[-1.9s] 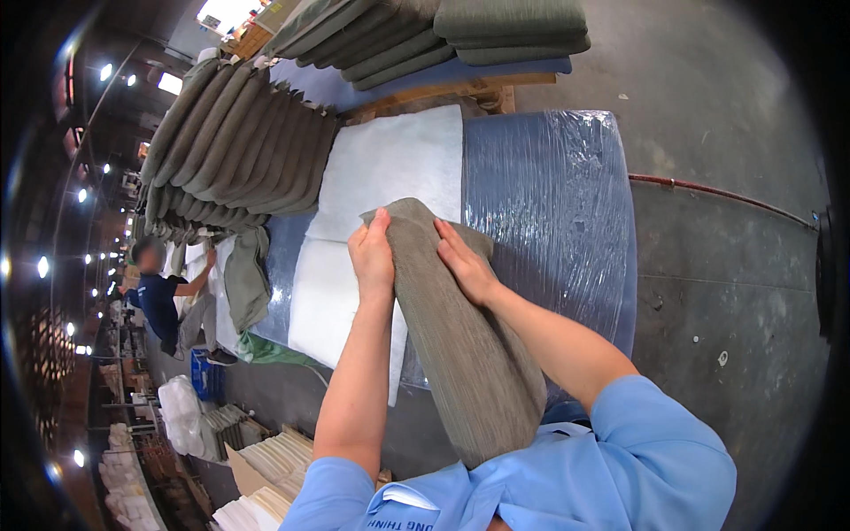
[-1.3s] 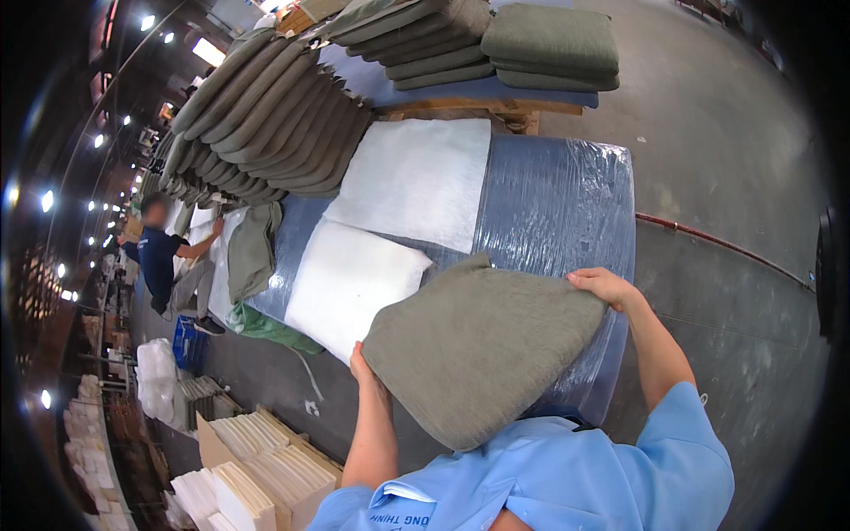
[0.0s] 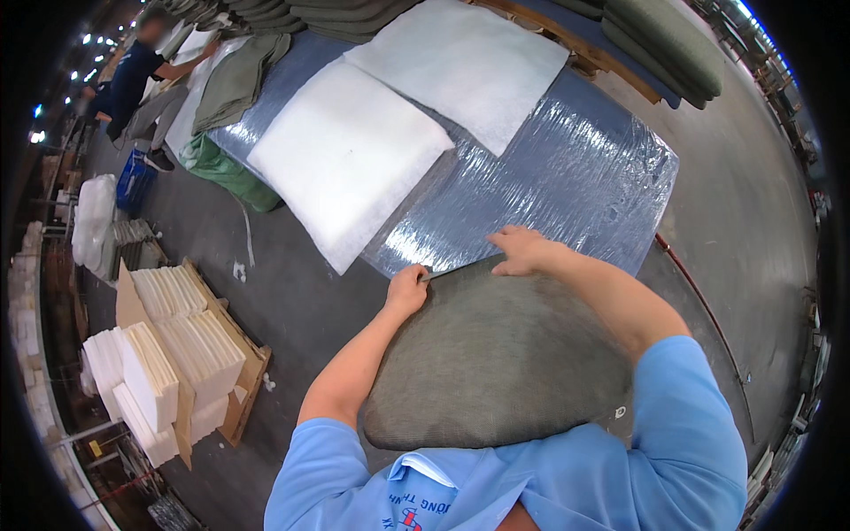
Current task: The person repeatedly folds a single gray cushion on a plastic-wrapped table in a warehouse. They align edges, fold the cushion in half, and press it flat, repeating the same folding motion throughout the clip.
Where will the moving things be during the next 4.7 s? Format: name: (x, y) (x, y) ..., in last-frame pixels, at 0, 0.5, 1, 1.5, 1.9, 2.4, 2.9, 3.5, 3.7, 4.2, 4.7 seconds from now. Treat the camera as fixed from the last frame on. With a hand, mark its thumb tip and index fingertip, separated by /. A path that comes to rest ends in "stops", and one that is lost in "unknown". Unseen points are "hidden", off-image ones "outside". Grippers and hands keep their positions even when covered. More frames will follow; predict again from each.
gray-green fabric seat cushion: (494, 356) (490, 367) (489, 366) (503, 362) (498, 367) (499, 369) (496, 361) (502, 352) (502, 357) (505, 362) (501, 323)
left hand: (425, 281)/(425, 278) (450, 290)/(443, 286) (448, 275)/(442, 269) (448, 267)/(439, 265) (449, 268)/(440, 267) (449, 268)/(439, 266) (440, 261)/(427, 255) (424, 327)/(402, 334) (424, 316)/(406, 333) (403, 304)/(415, 319) (309, 327)/(357, 317)
right hand: (495, 265)/(492, 242) (479, 278)/(492, 275) (477, 275)/(486, 270) (499, 273)/(508, 265) (510, 269)/(514, 263) (507, 267)/(513, 261) (496, 260)/(506, 248) (548, 294)/(578, 297) (541, 285)/(569, 293) (548, 258)/(558, 277) (673, 285)/(615, 277)

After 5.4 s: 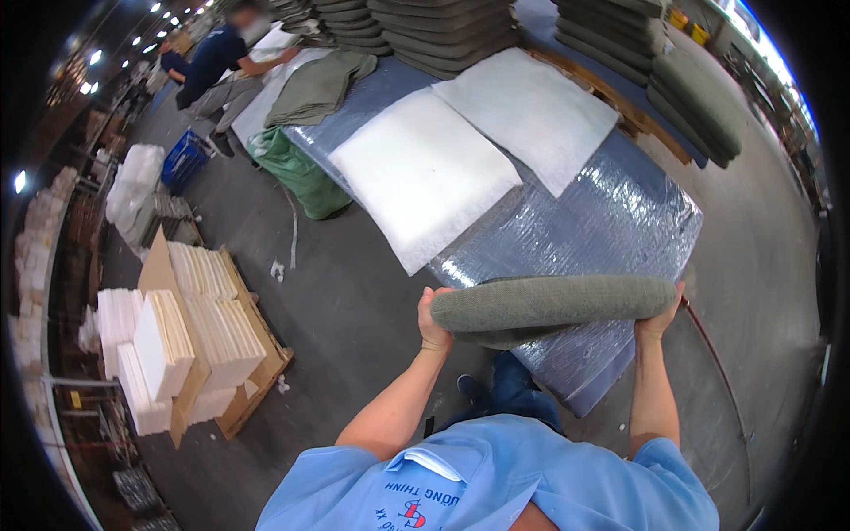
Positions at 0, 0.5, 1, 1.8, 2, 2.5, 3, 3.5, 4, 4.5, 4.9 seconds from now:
gray-green fabric seat cushion: (551, 304) (589, 271) (583, 300) (573, 320) (595, 311) (580, 279) (555, 263) (554, 275) (544, 265) (550, 261) (558, 259)
left hand: (421, 287)/(451, 289) (530, 184)/(561, 210) (614, 239)/(642, 236) (566, 321)/(571, 272) (582, 322)/(588, 262) (579, 288)/(575, 234) (545, 300)/(542, 250) (535, 298)/(531, 256) (522, 295)/(517, 253) (539, 303)/(528, 255) (573, 191)/(549, 158)
right hand: (681, 284)/(658, 274) (660, 334)/(646, 315) (569, 367)/(559, 352) (623, 317)/(626, 268) (641, 315)/(640, 257) (621, 264)/(616, 227) (589, 231)/(575, 213) (583, 314)/(574, 269) (565, 298)/(563, 250) (561, 293)/(569, 253) (592, 193)/(610, 168)

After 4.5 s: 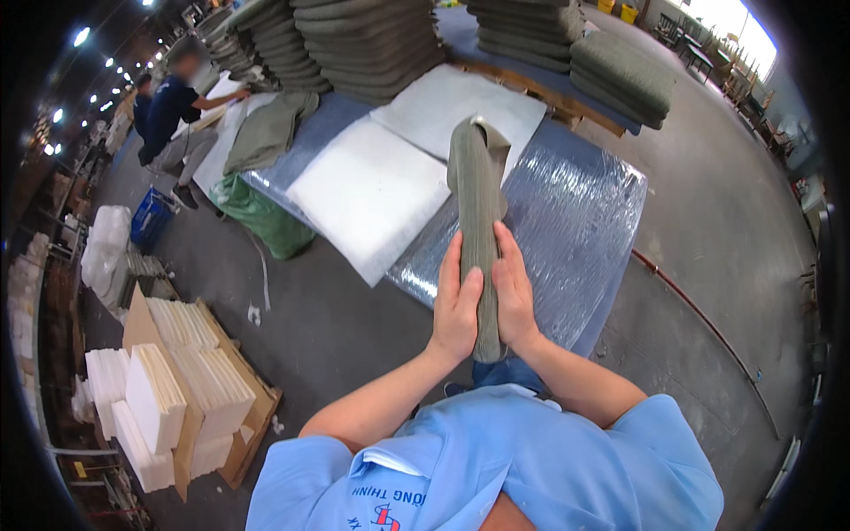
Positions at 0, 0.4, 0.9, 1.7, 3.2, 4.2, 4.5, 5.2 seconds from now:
gray-green fabric seat cushion: (479, 236) (494, 238) (496, 233) (503, 232) (514, 226) (511, 243) (506, 236) (511, 226)
left hand: (476, 274)/(459, 236) (492, 174)/(470, 153) (494, 125)/(497, 133) (482, 130)/(494, 150) (491, 83)/(505, 115) (524, 136)/(511, 140) (507, 130)/(507, 136) (481, 79)/(481, 86)
right hand: (496, 261)/(498, 226) (511, 172)/(526, 148) (517, 120)/(513, 129) (522, 132)/(525, 138) (523, 120)/(511, 122) (495, 96)/(506, 115) (484, 93)/(503, 116) (509, 115)/(497, 134)

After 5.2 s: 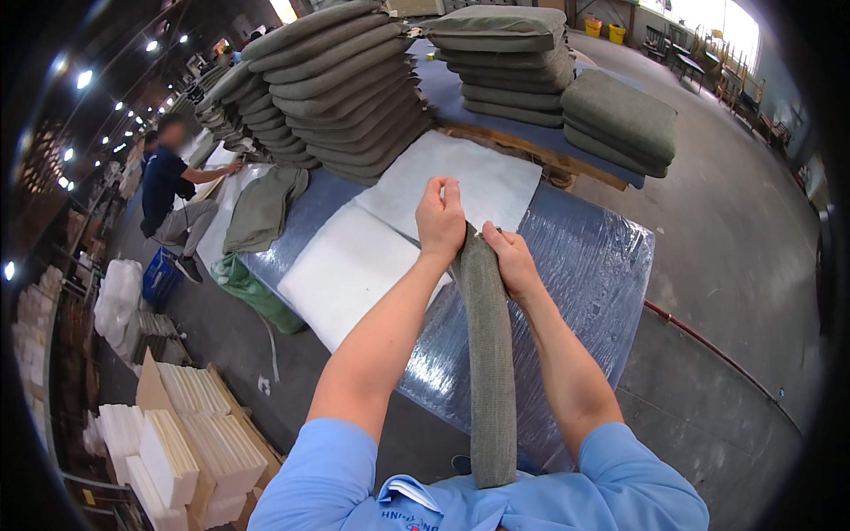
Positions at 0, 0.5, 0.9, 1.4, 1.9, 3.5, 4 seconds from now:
gray-green fabric seat cushion: (490, 352) (482, 356) (483, 353) (478, 360) (458, 324) (469, 407) (461, 433)
left hand: (451, 179)/(454, 184) (460, 179)/(463, 189) (469, 200)/(482, 203) (484, 226)/(466, 208) (398, 206)/(402, 217) (441, 425)/(436, 359) (455, 417)/(465, 347)
right hand: (486, 221)/(473, 244) (485, 229)/(472, 247) (499, 200)/(497, 220) (455, 192)/(467, 210) (585, 357)/(567, 362) (489, 461)/(500, 365) (513, 414)/(468, 340)

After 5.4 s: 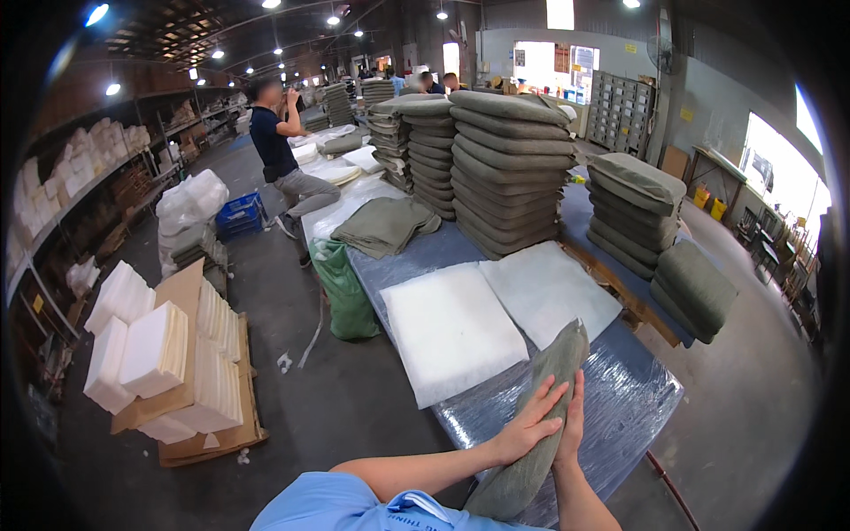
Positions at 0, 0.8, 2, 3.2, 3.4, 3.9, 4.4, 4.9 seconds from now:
gray-green fabric seat cushion: (542, 425) (541, 434) (551, 437) (547, 423) (539, 407) (522, 413) (511, 411) (505, 411)
left hand: (559, 421)/(563, 383) (575, 428)/(574, 384) (578, 342)/(578, 346) (569, 338)/(564, 321) (511, 317)/(501, 309) (452, 360)/(451, 363) (421, 363)/(421, 370) (431, 354)/(432, 366)
right hand: (581, 396)/(578, 371) (578, 328)/(588, 321) (613, 327)/(592, 343) (567, 492)/(562, 493) (587, 499)/(571, 499) (627, 437)/(612, 433) (630, 416)/(618, 423) (622, 441)/(621, 430)

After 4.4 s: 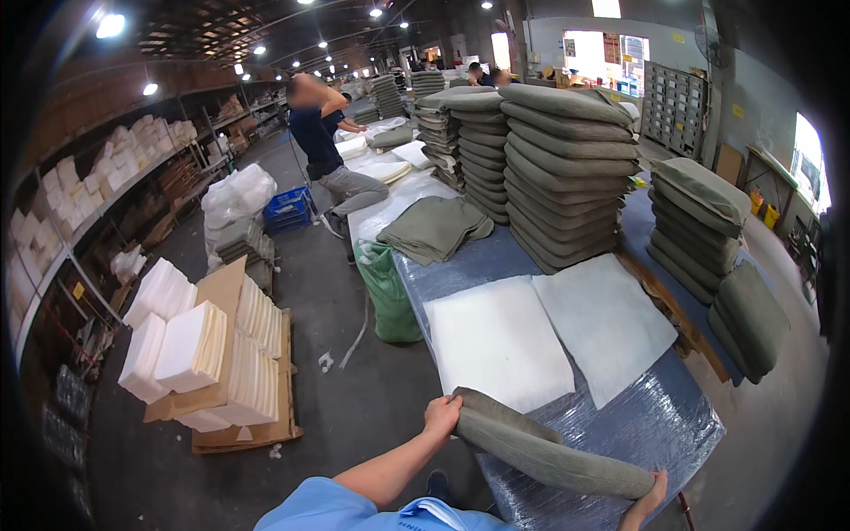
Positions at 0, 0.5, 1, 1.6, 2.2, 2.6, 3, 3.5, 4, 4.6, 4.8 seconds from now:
gray-green fabric seat cushion: (547, 454) (542, 452) (595, 481) (568, 430) (602, 440) (608, 450) (603, 443) (592, 444) (605, 445) (604, 437) (608, 438)
left hand: (460, 394)/(460, 398) (473, 382)/(473, 393) (519, 409)/(521, 418) (558, 431)/(581, 428) (579, 466)/(601, 427) (603, 470)/(621, 422) (603, 456)/(613, 408) (653, 360)/(648, 352) (660, 351)/(664, 351) (672, 313)/(669, 327) (677, 313)/(673, 329)
right hand: (667, 470)/(653, 475) (652, 498)/(655, 484) (740, 504)/(731, 481) (529, 452)/(538, 452) (648, 437)/(652, 414) (649, 447)/(652, 422) (646, 426)/(648, 407) (674, 351)/(654, 366) (693, 349)/(678, 369) (672, 353)/(655, 360) (677, 358)/(661, 361)

